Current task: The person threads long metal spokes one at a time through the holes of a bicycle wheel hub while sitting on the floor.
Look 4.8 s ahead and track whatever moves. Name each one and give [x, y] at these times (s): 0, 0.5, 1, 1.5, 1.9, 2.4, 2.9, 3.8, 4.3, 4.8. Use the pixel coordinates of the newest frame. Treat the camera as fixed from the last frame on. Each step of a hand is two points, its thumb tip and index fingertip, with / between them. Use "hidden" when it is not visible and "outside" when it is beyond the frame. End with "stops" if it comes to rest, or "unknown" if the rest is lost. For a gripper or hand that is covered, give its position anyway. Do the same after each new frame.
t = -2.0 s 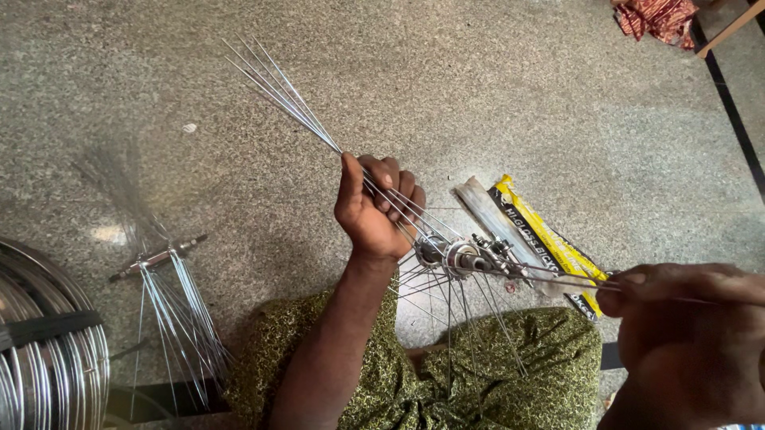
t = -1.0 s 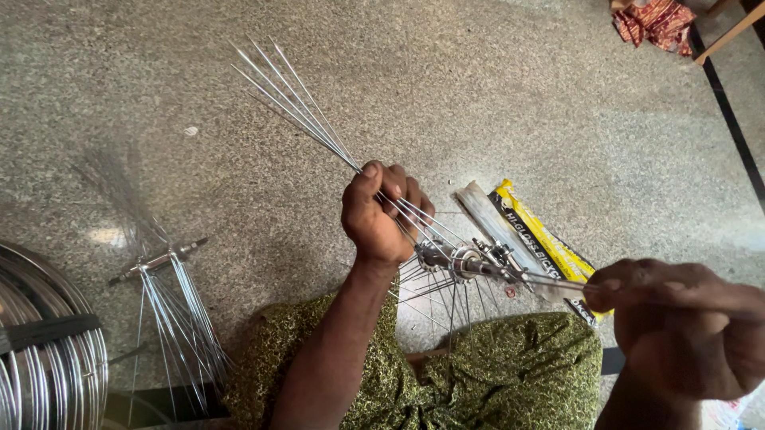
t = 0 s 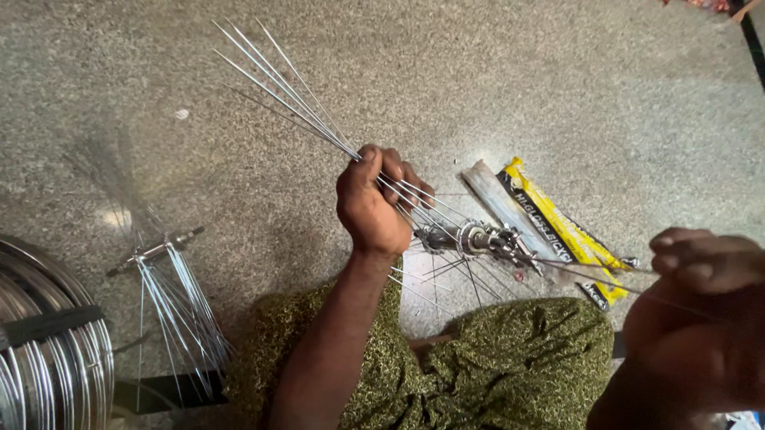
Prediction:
bicycle hub with bunch of threaded spokes: [457, 239] [449, 241] [428, 253] [347, 245] [359, 245] [433, 278] [494, 325] [484, 300] [483, 304] [501, 324]
single metal spoke: hidden hidden hidden hidden hidden [650, 402] [573, 404] [522, 359] [520, 344] [539, 360]
left hand: [367, 153]/[389, 175] [356, 153]/[379, 178] [344, 157]/[365, 185] [195, 174]/[236, 198] [225, 155]/[259, 181] [328, 167]/[351, 198] [410, 234]/[423, 252] [402, 220]/[412, 239] [432, 240]/[436, 258] [460, 260]/[455, 278]
right hand: [721, 287]/[751, 231] [601, 304]/[681, 226] [488, 269]/[486, 262] [403, 300]/[404, 275] [480, 288]/[472, 275] [633, 370]/[636, 355] outside [529, 391]/[531, 366] [550, 385]/[545, 356] [570, 406]/[561, 375]

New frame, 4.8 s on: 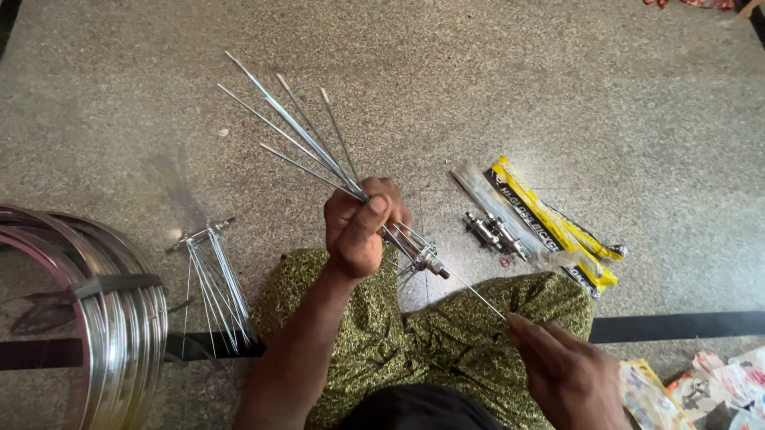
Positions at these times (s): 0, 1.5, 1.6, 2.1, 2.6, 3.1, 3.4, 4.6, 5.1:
bicycle hub with bunch of threaded spokes: [418, 254] [426, 273] [422, 269] [425, 263] [483, 244] [525, 257] [536, 257] [430, 252] [364, 245]
left hand: [377, 203]/[388, 223] [427, 199]/[433, 231] [418, 204]/[428, 233] [493, 156]/[472, 165] [445, 264]/[436, 232] [454, 242]/[442, 247] [500, 281]/[490, 236] [429, 240]/[412, 208] [362, 212]/[360, 205]
right hand: [513, 343]/[505, 316] [429, 185]/[406, 184] [434, 176]/[410, 178] [435, 245]/[425, 210] [617, 214]/[577, 198] [697, 235]/[658, 226] [715, 245]/[676, 229] [434, 195]/[409, 183] [598, 301]/[597, 288]

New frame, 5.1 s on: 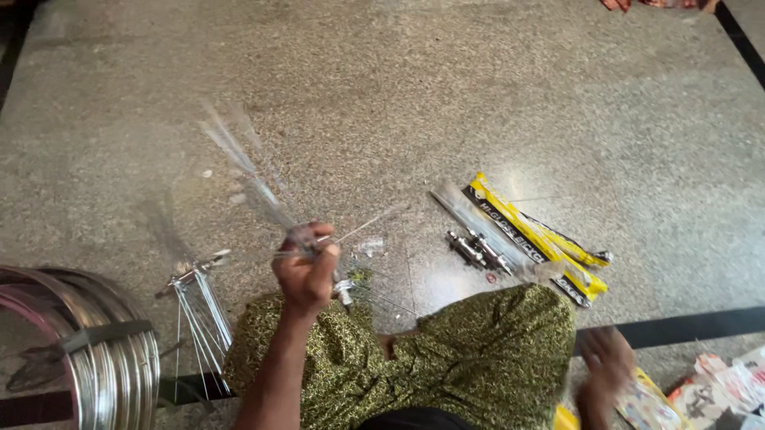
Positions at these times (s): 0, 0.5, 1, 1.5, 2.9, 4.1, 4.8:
bicycle hub with bunch of threaded spokes: [335, 279] [312, 274] [304, 267] [296, 271] [289, 290] [270, 307] [279, 301]
bare chrome bicycle hub: [490, 252] [490, 252] [490, 252] [490, 252] [649, 423] hidden [471, 246]
left hand: [331, 248]/[327, 241] [293, 241]/[297, 234] [268, 228]/[277, 218] [253, 239]/[260, 231] [237, 263]/[241, 265] [200, 289]/[208, 285] [218, 275]/[233, 266]
right hand: [585, 316]/[584, 302] [568, 309]/[567, 299] [558, 317]/[559, 310] [517, 267]/[520, 258] [624, 374]/[630, 383] unknown

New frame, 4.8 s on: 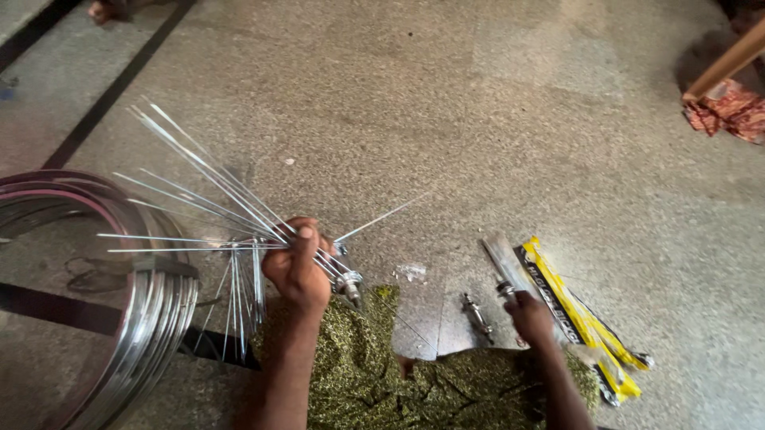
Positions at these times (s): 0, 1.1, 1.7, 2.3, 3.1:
bicycle hub with bunch of threaded spokes: [344, 274] [420, 288] [423, 308] [437, 293] [459, 309]
bare chrome bicycle hub: [509, 297] [544, 298] [544, 298] [544, 298] hidden
left hand: [305, 234]/[317, 232] [409, 240]/[422, 230] [413, 248]/[434, 249] [397, 246]/[417, 253] [463, 242]/[483, 233]
right hand: [507, 304]/[515, 300] [453, 210]/[449, 210] [437, 216]/[408, 201] [451, 258]/[468, 226] [498, 255]/[499, 264]

